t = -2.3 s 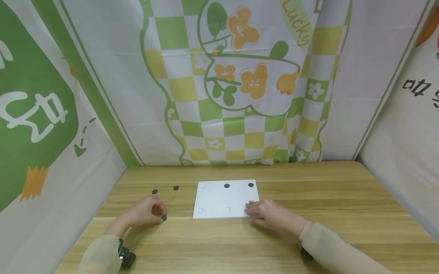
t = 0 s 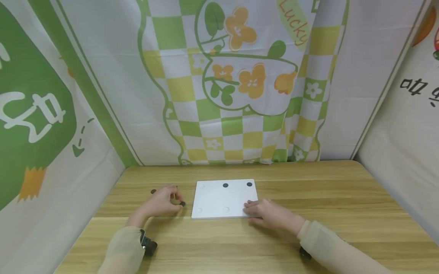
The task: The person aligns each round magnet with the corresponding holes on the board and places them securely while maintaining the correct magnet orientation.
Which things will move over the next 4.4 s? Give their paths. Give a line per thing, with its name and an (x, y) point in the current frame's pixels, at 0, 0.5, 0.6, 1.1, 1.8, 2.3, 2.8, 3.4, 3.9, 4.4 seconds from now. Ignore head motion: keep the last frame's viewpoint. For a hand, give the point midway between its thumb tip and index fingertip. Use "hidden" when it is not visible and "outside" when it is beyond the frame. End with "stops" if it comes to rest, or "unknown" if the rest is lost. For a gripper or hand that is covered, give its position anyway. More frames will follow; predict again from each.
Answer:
round black magnet: (182, 204) (191, 203) (193, 202) (201, 202) (210, 201) (216, 202) (223, 203) (227, 205) stops
left hand: (178, 203) (186, 202) (188, 202) (195, 200) (204, 200) (209, 201) (215, 201) (219, 204) stops

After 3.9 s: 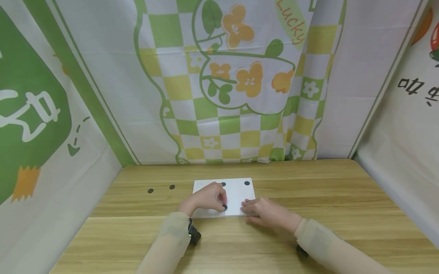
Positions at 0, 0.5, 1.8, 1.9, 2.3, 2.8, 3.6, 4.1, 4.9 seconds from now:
left hand: (217, 204) (216, 205) (214, 204) (213, 202) (208, 197) (196, 194) (180, 191) (174, 190) (170, 188)

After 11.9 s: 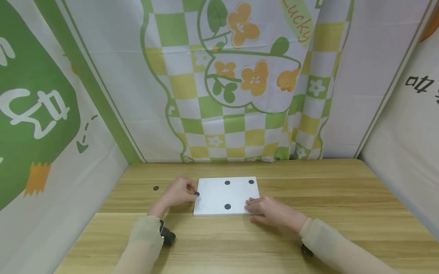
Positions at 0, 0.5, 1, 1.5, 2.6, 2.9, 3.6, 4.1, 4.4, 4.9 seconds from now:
round black magnet: (197, 193) (200, 197) (200, 202) (201, 204) stops
left hand: (192, 194) (194, 197) (194, 201) (195, 203) (195, 204) (194, 205) (194, 205) (194, 205) (192, 203) (188, 200)

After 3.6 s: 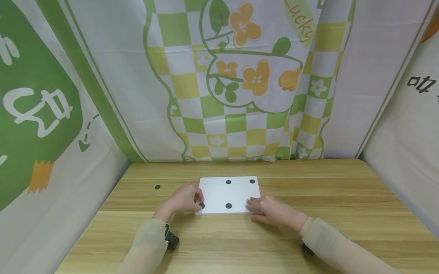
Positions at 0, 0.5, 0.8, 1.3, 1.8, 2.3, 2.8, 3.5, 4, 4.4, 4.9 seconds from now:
left hand: (195, 204) (195, 204) (194, 202) (190, 199) (182, 192) (172, 188) (165, 186) (156, 185) stops

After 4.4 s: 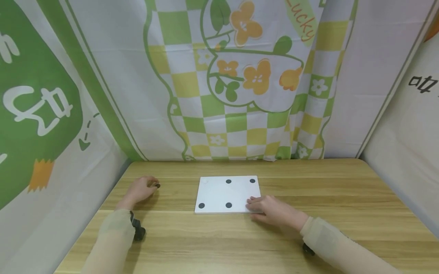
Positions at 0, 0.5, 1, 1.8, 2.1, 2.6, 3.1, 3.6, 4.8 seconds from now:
round black magnet: (158, 186) (158, 186) (158, 186) (158, 185) (158, 186) (158, 186) (158, 187) (158, 187) (172, 180)
left hand: (154, 182) (154, 183) (154, 182) (154, 183) (154, 184) (154, 185) (154, 186) (155, 186) (167, 180)

